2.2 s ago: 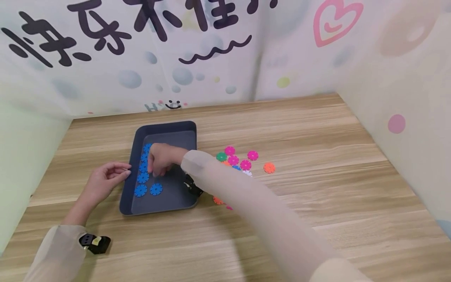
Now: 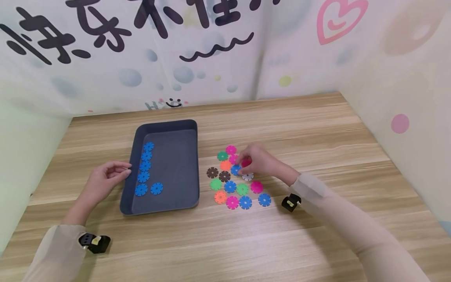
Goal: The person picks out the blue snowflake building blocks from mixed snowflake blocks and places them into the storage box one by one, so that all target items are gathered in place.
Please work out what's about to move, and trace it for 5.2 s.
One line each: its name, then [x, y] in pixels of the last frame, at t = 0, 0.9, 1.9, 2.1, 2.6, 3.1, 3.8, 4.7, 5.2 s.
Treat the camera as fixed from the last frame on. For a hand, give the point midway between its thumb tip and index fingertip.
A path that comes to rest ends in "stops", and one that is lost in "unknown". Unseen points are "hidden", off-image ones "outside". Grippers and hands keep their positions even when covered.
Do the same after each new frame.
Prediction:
blue snowflake block: [236, 170] [236, 170] [236, 170] [236, 169] [234, 170] [233, 170] [221, 165] [178, 162] [159, 167]
right hand: [236, 170] [235, 173] [235, 172] [236, 172] [233, 172] [231, 168] [218, 161] [174, 157] [154, 160]

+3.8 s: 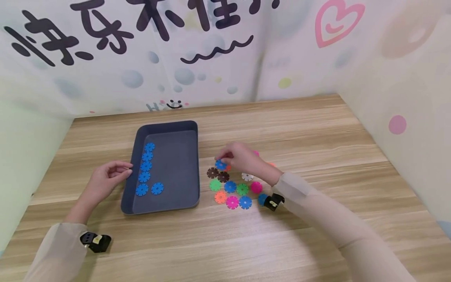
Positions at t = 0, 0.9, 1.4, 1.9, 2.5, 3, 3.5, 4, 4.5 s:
blue snowflake block: [221, 165] [179, 162] [160, 167] [151, 167] [158, 174] stops
right hand: [218, 161] [175, 157] [155, 160] [148, 161] [156, 168] [157, 169] [157, 170] [154, 163] [160, 153]

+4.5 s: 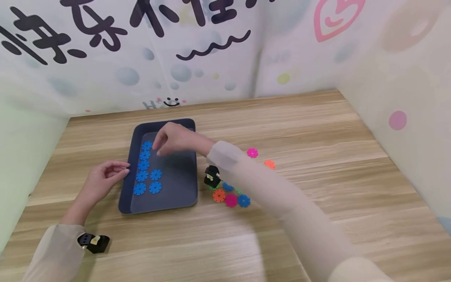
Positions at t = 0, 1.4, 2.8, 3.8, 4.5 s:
right hand: [157, 152] [225, 174] [228, 187] stops

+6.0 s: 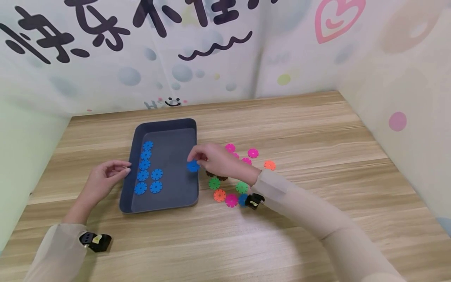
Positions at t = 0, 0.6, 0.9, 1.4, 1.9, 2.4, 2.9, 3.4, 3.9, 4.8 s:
blue snowflake block: [193, 166] [173, 158] [162, 154] [155, 154] [156, 161] stops
right hand: [192, 163] [171, 153] [161, 148] [155, 149] [157, 155] [158, 156] [158, 155] [151, 149] [160, 144] [221, 155]

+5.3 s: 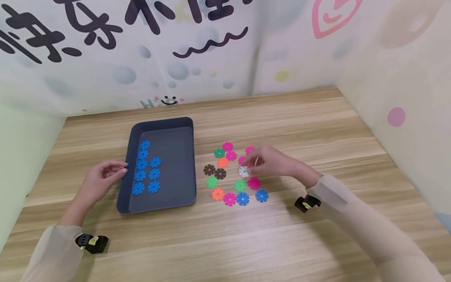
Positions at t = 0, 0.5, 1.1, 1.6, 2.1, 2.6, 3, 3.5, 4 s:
blue snowflake block: [261, 196] [261, 196] [261, 196] [261, 195] [262, 196] [261, 196] [260, 196] [245, 190] [219, 172]
right hand: [245, 170] [260, 187] [263, 195] [262, 196] [262, 196] [261, 198] [259, 195] [245, 185] [219, 169]

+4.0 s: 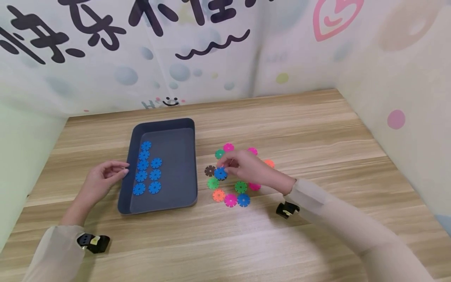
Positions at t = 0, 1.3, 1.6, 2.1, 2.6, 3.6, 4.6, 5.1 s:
blue snowflake block: [221, 173] [157, 147] [153, 144] [150, 148] [152, 151] [156, 152] stops
right hand: [221, 170] [154, 141] [151, 138] [150, 141] [154, 144] [157, 146] [150, 138] [173, 143]

